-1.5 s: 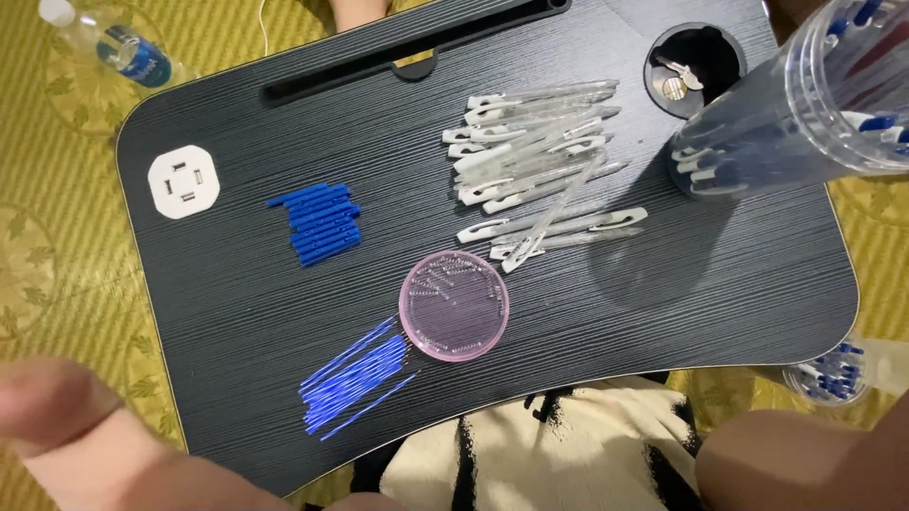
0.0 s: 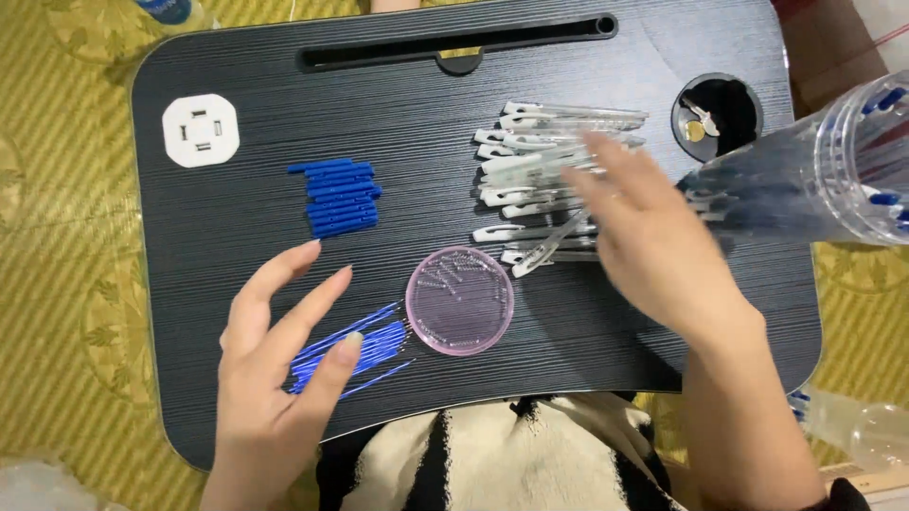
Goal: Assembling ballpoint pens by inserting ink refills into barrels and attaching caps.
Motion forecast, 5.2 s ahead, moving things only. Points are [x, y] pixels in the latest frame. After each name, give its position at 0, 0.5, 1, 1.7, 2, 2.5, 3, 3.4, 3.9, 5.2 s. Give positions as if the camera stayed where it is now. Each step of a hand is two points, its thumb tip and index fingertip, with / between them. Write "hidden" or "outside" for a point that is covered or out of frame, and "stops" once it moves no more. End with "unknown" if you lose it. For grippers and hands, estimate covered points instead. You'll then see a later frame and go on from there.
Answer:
clear pen barrel with white clip: [561, 234] [560, 240] [555, 266] [512, 332] [579, 329] [574, 332] [528, 310] [523, 316] [544, 309] [507, 344]
blue plastic pen cap piece: [345, 229] [345, 229] [345, 229] [345, 229] [345, 229] [345, 229] [345, 229] [345, 229] [344, 233] [451, 344]
thin blue ink refill: hidden hidden hidden hidden hidden [369, 321] [419, 345] [432, 355] hidden hidden
left hand: [352, 340]/[351, 277] [404, 322]/[408, 306] [429, 296]/[425, 301] [454, 344]/[454, 319] [358, 326]/[360, 327] [360, 324]/[351, 330] [403, 347]/[385, 355] [451, 442]/[425, 324] [338, 244]/[326, 230] [446, 350]/[448, 332]
right hand: [610, 212]/[574, 167] [589, 232]/[579, 219] [572, 264]/[560, 265] [516, 320]/[505, 312] [552, 319]/[553, 313] [556, 320]/[554, 317] [527, 301]/[509, 293] [521, 309]/[503, 297] [542, 302]/[540, 294] [512, 342]/[490, 313]

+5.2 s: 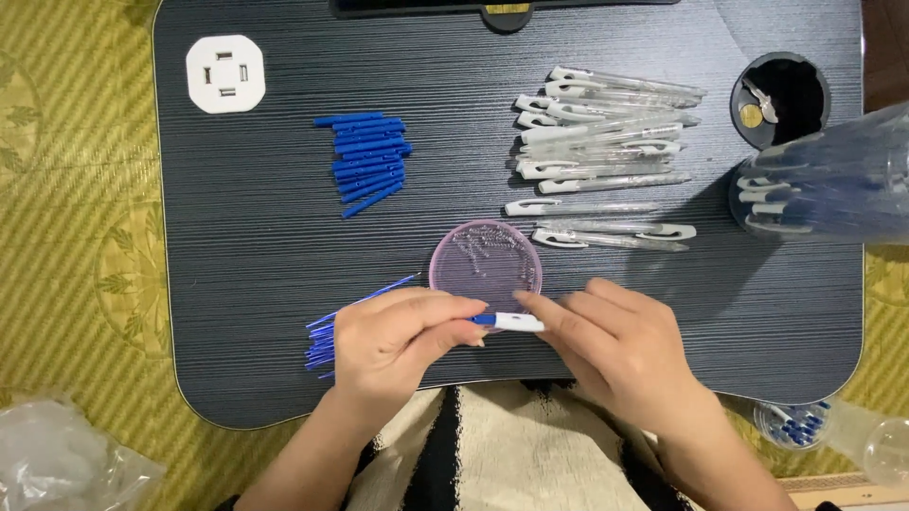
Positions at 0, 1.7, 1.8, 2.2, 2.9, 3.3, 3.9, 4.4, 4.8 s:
clear pen barrel with white clip: [609, 241] [609, 241] [609, 241] [609, 241] [609, 241] [609, 241] [609, 241] [589, 279] [615, 281]
pile of clear pen barrels: [604, 136] [604, 136] [604, 136] [599, 137] [602, 163] [602, 153] stops
pile of blue pen cap pieces: [369, 162] [369, 162] [369, 162] [369, 162] [377, 173] [377, 178] [375, 178] [371, 189] [371, 189]
left hand: [475, 325]/[479, 307] [449, 332]/[477, 315] [450, 330]/[478, 315] [450, 300]/[471, 279] [411, 190]/[391, 118] [418, 187]/[387, 111] [419, 190]/[389, 110] [452, 283]/[466, 265] [423, 278]/[449, 282]
right hand: [543, 322]/[522, 291] [889, 264]/[891, 252] [785, 190]/[778, 166] [544, 115]/[554, 50] [556, 171]/[557, 95] [546, 156]/[558, 75] [553, 161]/[562, 81] [594, 287]/[606, 272] [630, 292]/[625, 278]

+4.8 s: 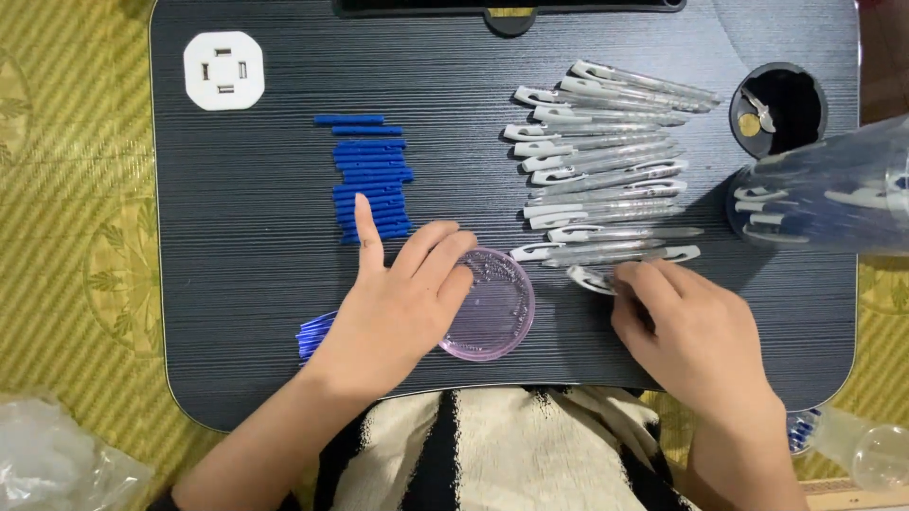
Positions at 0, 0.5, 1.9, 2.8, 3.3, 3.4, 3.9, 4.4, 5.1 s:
clear pen barrel with white clip: [614, 287] [565, 333] [565, 334] [543, 324] [599, 315] [598, 319] [593, 318] [561, 300] [539, 321]
blue plastic pen cap piece: [349, 121] [349, 121] [349, 121] [349, 121] [349, 121] [349, 121] [327, 100] [466, 270] [470, 315]
thin blue ink refill: [362, 299] [362, 299] [395, 291] hidden hidden hidden hidden hidden hidden
left hand: [423, 281]/[449, 285] [496, 343]/[497, 344] [364, 317]/[388, 297] [500, 363]/[494, 341] [359, 201]/[369, 214] [319, 163]/[326, 134] [299, 119]/[297, 117] [419, 280]/[423, 264] [444, 319]/[456, 314]
right hand: [628, 297]/[623, 284] [577, 323]/[568, 317] [581, 330]/[578, 322] [564, 321]/[531, 307] [590, 306]/[594, 295] [588, 310]/[593, 298] [585, 308]/[586, 297] [575, 298]/[572, 289] [547, 323]/[540, 302]

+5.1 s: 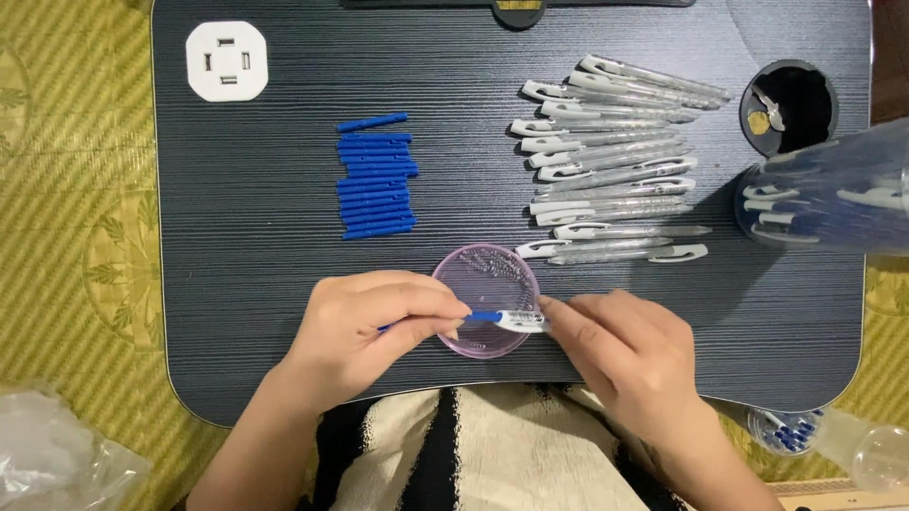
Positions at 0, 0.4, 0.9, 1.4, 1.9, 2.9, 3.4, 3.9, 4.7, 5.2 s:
clear pen barrel with white clip: [551, 324] [554, 397] [547, 360] [556, 348] [556, 359] [780, 393] hidden hidden hidden hidden
clear pen barrel with white clip: [628, 255] [628, 255] [628, 255] [628, 255] [628, 255] [628, 255] [628, 255] [628, 255] [675, 295] [633, 305]
blue plastic pen cap piece: [480, 317] [489, 373] [485, 337] [489, 332] [498, 348] hidden hidden hidden hidden hidden
left hand: [451, 320]/[463, 315] [466, 362]/[475, 356] [463, 327]/[464, 327] [470, 325]/[463, 331] [486, 348]/[481, 345] [484, 375]/[492, 330] [450, 358]/[481, 332] [456, 328]/[465, 318] [500, 321]/[492, 315] [516, 344]/[502, 335]
right hand: [555, 324]/[547, 303] [552, 393]/[517, 414] [540, 366]/[530, 334] [559, 349]/[554, 320] [554, 369]/[520, 356] [705, 394]/[665, 312] unknown

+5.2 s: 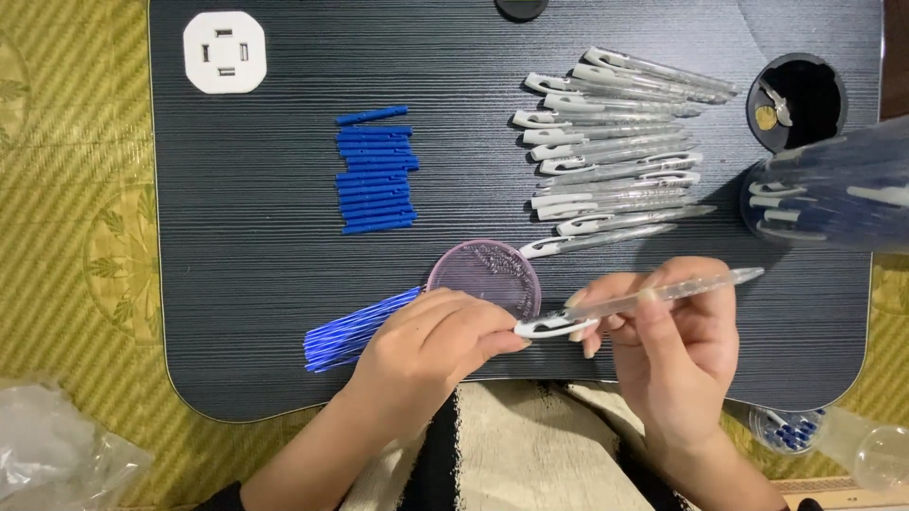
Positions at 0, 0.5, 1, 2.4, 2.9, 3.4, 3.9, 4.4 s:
clear pen barrel with white clip: [639, 301] [646, 262] [646, 258] [611, 271] [621, 255] [616, 267] [604, 283] [594, 294]
blue plastic pen cap piece: [372, 114] [372, 114] [372, 114] [384, 111] [459, 173] [511, 278] [515, 297] hidden
thin blue ink refill: hidden hidden [377, 296] [620, 265] [638, 253] [633, 264] [623, 280] [612, 293]
left hand: [519, 340]/[505, 330] [392, 300]/[381, 308] [371, 309]/[362, 316] [392, 106]/[379, 99] [445, 163]/[442, 175] [482, 285]/[480, 295] [484, 301]/[478, 315] [474, 289]/[476, 301]
right hand: [646, 297]/[652, 290] [673, 250]/[665, 244] [675, 252]/[678, 257] [639, 263]/[639, 260] [649, 257]/[654, 254] [642, 270]/[646, 264] [632, 279]/[634, 277] [613, 300]/[621, 292]

